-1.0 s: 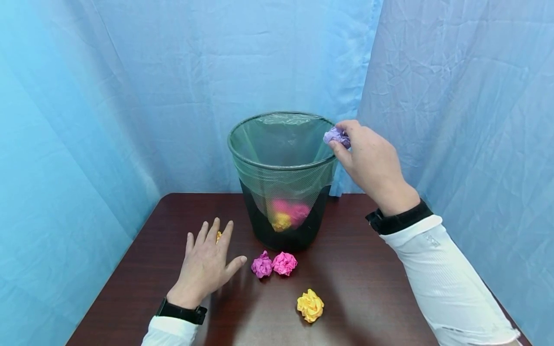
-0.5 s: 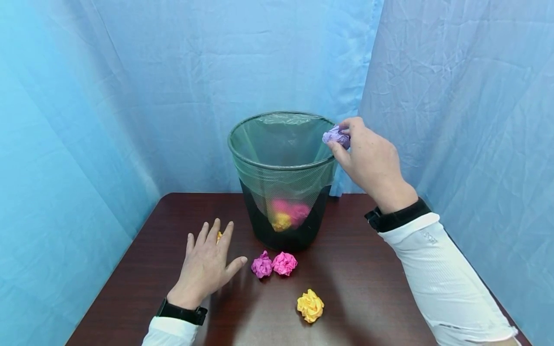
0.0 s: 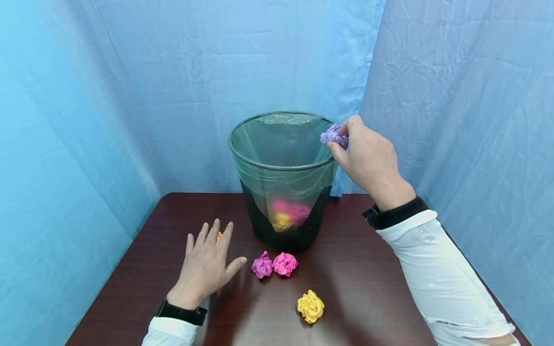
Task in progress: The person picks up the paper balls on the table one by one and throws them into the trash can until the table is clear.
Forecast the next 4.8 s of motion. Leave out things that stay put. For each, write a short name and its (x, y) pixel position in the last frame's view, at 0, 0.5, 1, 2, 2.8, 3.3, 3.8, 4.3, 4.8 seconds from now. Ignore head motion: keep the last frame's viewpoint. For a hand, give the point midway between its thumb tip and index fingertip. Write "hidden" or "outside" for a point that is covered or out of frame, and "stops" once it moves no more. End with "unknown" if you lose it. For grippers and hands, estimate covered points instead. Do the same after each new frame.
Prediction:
right hand: (338, 140) (337, 139) (333, 142) (330, 140) (341, 145) (346, 158) (344, 177) (340, 196) (337, 209)

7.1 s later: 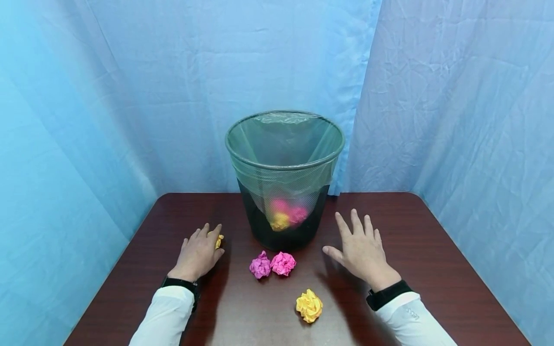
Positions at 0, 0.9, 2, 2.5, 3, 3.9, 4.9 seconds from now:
yellow paper ball: (218, 240) (218, 243) (221, 249) (221, 238) (220, 224) (208, 185) (218, 149)
left hand: (223, 237) (223, 245) (226, 246) (223, 237) (221, 223) (210, 188) (219, 154)

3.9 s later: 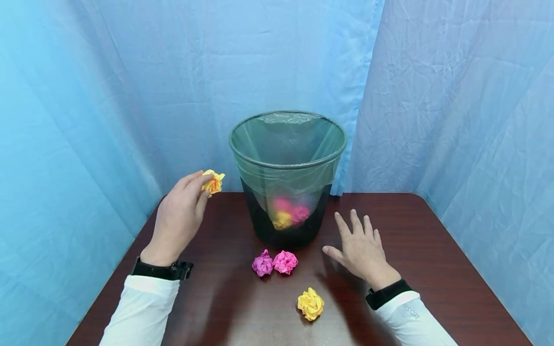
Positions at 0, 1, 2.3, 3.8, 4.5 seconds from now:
yellow paper ball: (212, 183) (222, 147) (240, 138) stops
left hand: (214, 186) (223, 152) (242, 141) (245, 138) (246, 137)

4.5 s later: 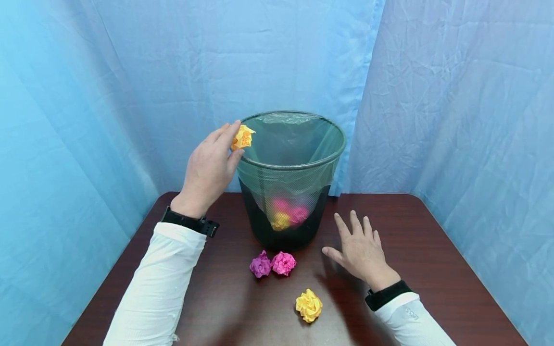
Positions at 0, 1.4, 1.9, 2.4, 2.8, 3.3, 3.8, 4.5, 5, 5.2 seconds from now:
yellow paper ball: (243, 136) (264, 206) stops
left hand: (245, 137) (242, 137) (236, 144) (227, 159) (224, 169) (226, 194) (232, 216) (240, 233) (244, 240) (245, 243)

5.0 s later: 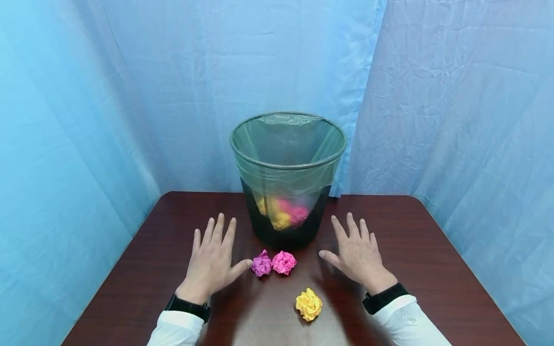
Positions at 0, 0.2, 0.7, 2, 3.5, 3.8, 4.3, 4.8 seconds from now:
yellow paper ball: (308, 305) (308, 305) (308, 305) (308, 305) (307, 295) (310, 279) (320, 255) (330, 230)
left hand: (246, 239) (246, 241) (247, 247) (249, 253) unknown

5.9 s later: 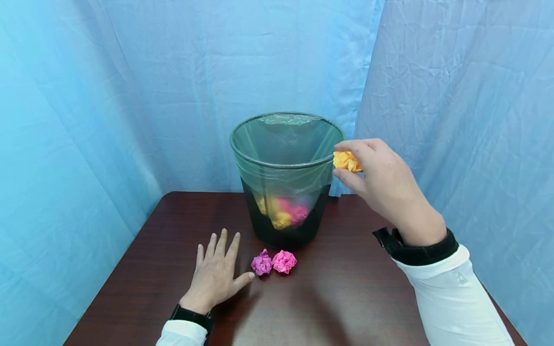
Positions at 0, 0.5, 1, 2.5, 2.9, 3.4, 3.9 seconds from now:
yellow paper ball: (347, 161) (335, 139) (332, 139) (308, 188) stops
right hand: (337, 164) (327, 142) (324, 141) (324, 137) (324, 139) (327, 144) (329, 156)

